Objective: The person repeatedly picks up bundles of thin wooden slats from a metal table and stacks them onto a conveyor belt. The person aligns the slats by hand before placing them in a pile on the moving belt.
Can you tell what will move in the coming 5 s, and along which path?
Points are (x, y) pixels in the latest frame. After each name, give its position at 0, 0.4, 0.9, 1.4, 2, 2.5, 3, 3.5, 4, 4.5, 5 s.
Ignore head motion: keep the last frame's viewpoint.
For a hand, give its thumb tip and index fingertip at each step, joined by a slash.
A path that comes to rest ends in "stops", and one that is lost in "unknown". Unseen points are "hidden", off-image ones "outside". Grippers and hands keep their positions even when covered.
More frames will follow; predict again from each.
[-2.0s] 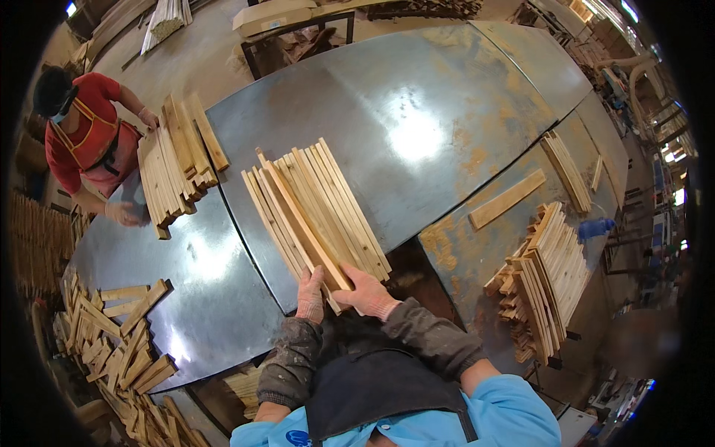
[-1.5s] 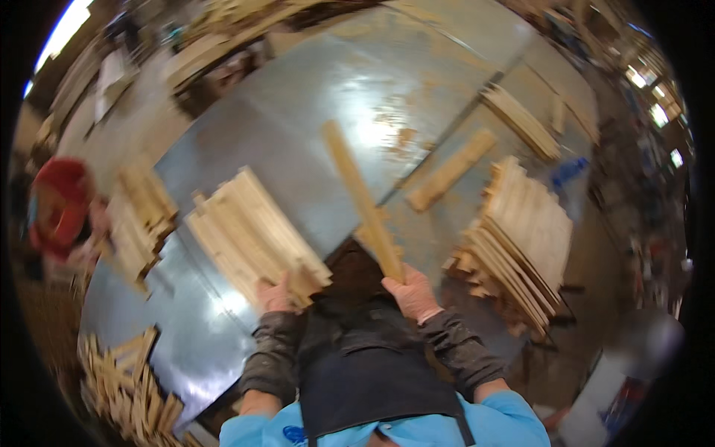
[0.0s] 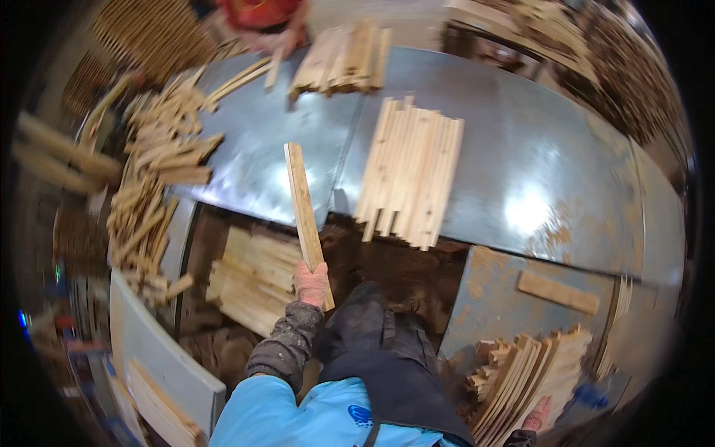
few pale wooden slats: (306, 221) (246, 301) (257, 286) (259, 292) (250, 295) hidden hidden hidden hidden hidden hidden
pair of brownish wooden slats: hidden hidden hidden hidden hidden (377, 156) (372, 159) (366, 162) (342, 169) (374, 172) (485, 283)
left hand: (323, 265)/(313, 261) (267, 306)/(259, 315) (278, 283)/(274, 293) (279, 292)/(273, 301) (284, 296)/(277, 305) (365, 206)/(353, 194) (361, 206)/(358, 205) (346, 202)/(346, 199) (325, 212)/(327, 208) (352, 215)/(349, 209) (368, 215)/(367, 202)
right hand: (544, 395)/(550, 392) (516, 284)/(521, 270) (390, 292)/(399, 282) (372, 292)/(382, 285) (362, 271)/(371, 271) (354, 246)/(367, 244) (358, 224)/(367, 221) (360, 218)/(367, 196) (363, 199)/(373, 179) (370, 224)/(393, 200) (450, 341)/(472, 330)

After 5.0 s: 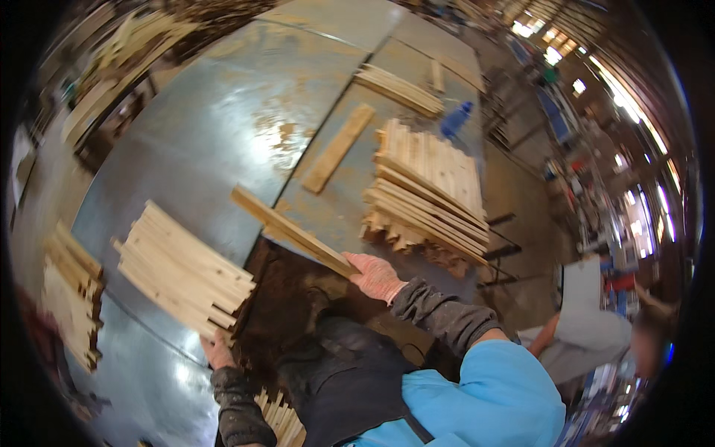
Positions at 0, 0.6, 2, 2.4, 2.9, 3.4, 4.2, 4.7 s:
pair of brownish wooden slats: (299, 235) (442, 180) hidden hidden hidden hidden hidden hidden
flat row of wooden slats: (427, 218) (427, 218) (443, 221) (457, 167) (453, 166) (434, 158) stops
single long wooden slat: hidden hidden hidden hidden hidden (173, 344) (209, 383) (218, 386)
left hand: (217, 330)/(205, 326) (304, 279)/(300, 273) (443, 219)/(436, 202) (453, 160)/(442, 150) (452, 168)/(445, 150) (362, 220)/(349, 206) (233, 368)/(207, 381) (253, 388)/(224, 388)
right hand: (352, 277)/(346, 253) (473, 210)/(470, 202) (415, 226)/(405, 236) (438, 167)/(425, 177) (429, 172)/(425, 187) (423, 172)/(419, 183) (220, 261)/(224, 250) (216, 262)/(220, 253)

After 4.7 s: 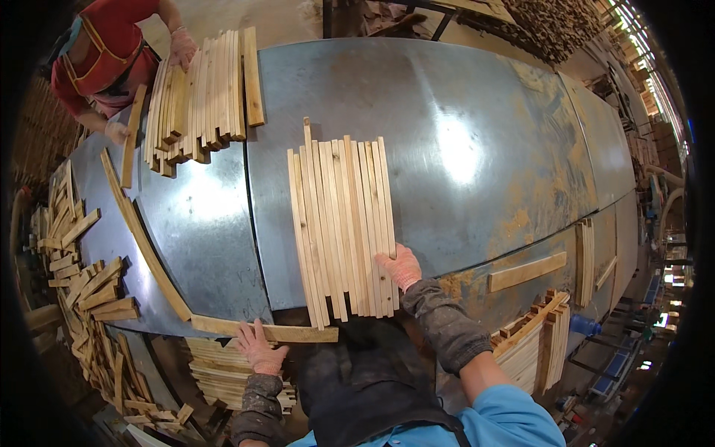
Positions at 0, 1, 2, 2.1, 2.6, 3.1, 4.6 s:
wide bundle of pale wooden slats: (342, 229) (346, 232) (315, 271) (295, 289) (247, 437) outside outside
single long wooden slat: (265, 332) (181, 272) stops
left hand: (280, 345)/(258, 322) (251, 268)/(237, 253) (322, 302)/(280, 288) (307, 326)/(262, 317) outside outside outside
right hand: (379, 255)/(387, 245) (380, 248)/(388, 242) (352, 232)/(360, 240) (325, 246)/(338, 252) (248, 424)/(241, 406) outside outside

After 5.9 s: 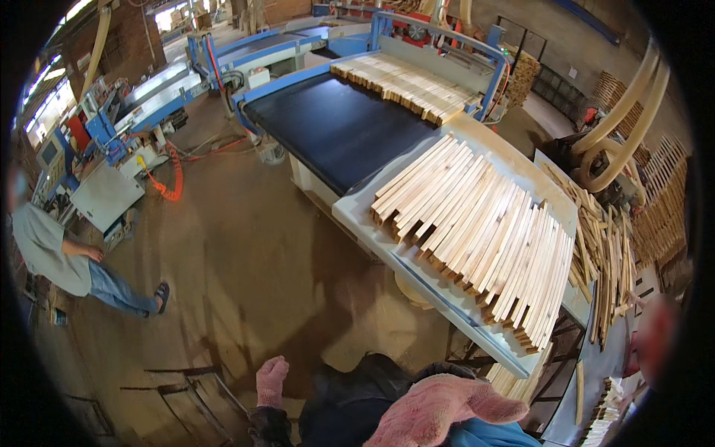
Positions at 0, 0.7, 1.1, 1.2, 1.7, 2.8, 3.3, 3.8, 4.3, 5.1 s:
left hand: (296, 356)/(298, 351) (297, 396)/(299, 395) (288, 407)/(290, 406) (282, 399)/(284, 399) (288, 397)/(291, 397) (278, 408)/(282, 409) (330, 364)/(335, 356) (515, 433)/(523, 444) (549, 406)/(551, 416) unknown
right hand: (493, 435)/outside (339, 358)/(341, 347) (331, 354)/(333, 347) (341, 355)/(344, 349) (400, 383)/(400, 380) (384, 381)/(377, 371) (387, 374)/(383, 368) (410, 393)/(410, 393) (413, 405)/(413, 404) outside

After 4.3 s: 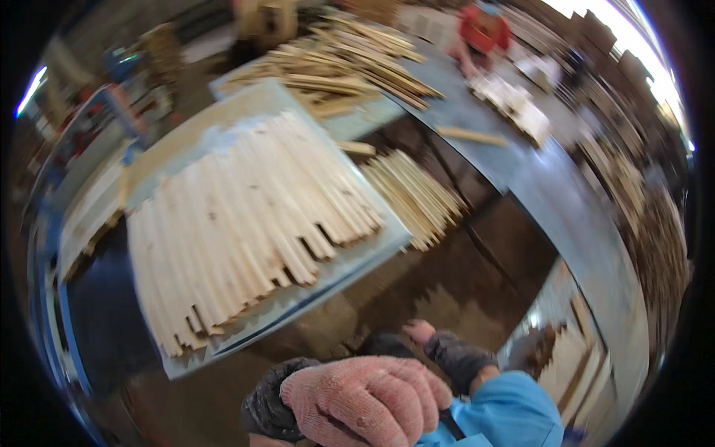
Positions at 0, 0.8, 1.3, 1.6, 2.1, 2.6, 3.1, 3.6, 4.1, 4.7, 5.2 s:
small bundle of yellowish slats: hidden (506, 103) (506, 103) (506, 103) (506, 103) (506, 103) (509, 104) (538, 145) (541, 201) (542, 207) (542, 207)
left hand: outside (636, 306)/(638, 302) (574, 194)/(567, 197) (513, 166)/(510, 168) (512, 158)/(506, 159) (510, 121)/(500, 101) (507, 115)/(498, 98) (529, 160)/(522, 141) (529, 214)/(525, 203) stops
right hand: (398, 332)/(399, 329) (465, 319)/(461, 318) (504, 284)/(497, 287) (520, 249)/(515, 254) (529, 197)/(524, 203) (540, 176)/(535, 179) (539, 176)/(535, 180) (535, 167)/(536, 173) (534, 208)/(536, 219) stops

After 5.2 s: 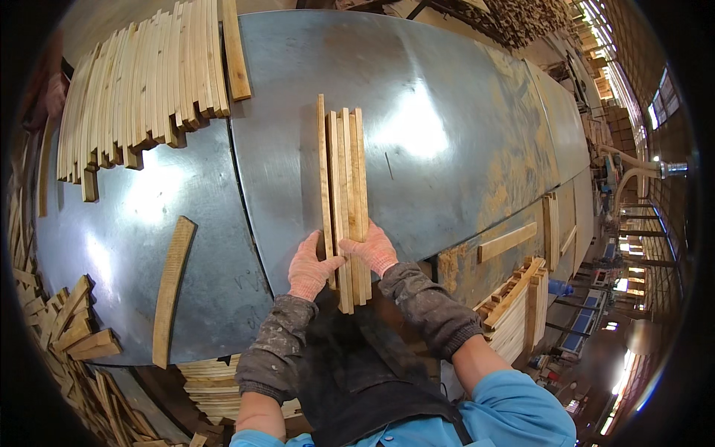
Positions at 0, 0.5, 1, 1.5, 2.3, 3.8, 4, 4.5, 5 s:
small bundle of yellowish slats: (353, 203) (354, 205) (350, 210) (350, 210) (350, 210) (350, 210) (350, 210) (358, 202) (339, 293)
pair of tan wooden slats: (326, 190) (323, 191) (327, 229) (312, 253) (531, 281) hidden hidden hidden hidden
left hand: (345, 261)/(318, 231) (334, 260)/(320, 237) (338, 302)/(315, 270) (334, 342)/(302, 314) (433, 335)/(441, 309) (335, 305)/(316, 294) (329, 296)/(314, 285) (362, 304)/(350, 290) (342, 334)/(325, 323)
right hand: (343, 242)/(355, 221) (344, 241)/(356, 220) (324, 260)/(313, 255) (323, 270)/(306, 274) (514, 325)/(524, 309) (508, 299)/(515, 289) (432, 293)/(430, 274) (341, 241)/(372, 214) (376, 315)/(350, 280)

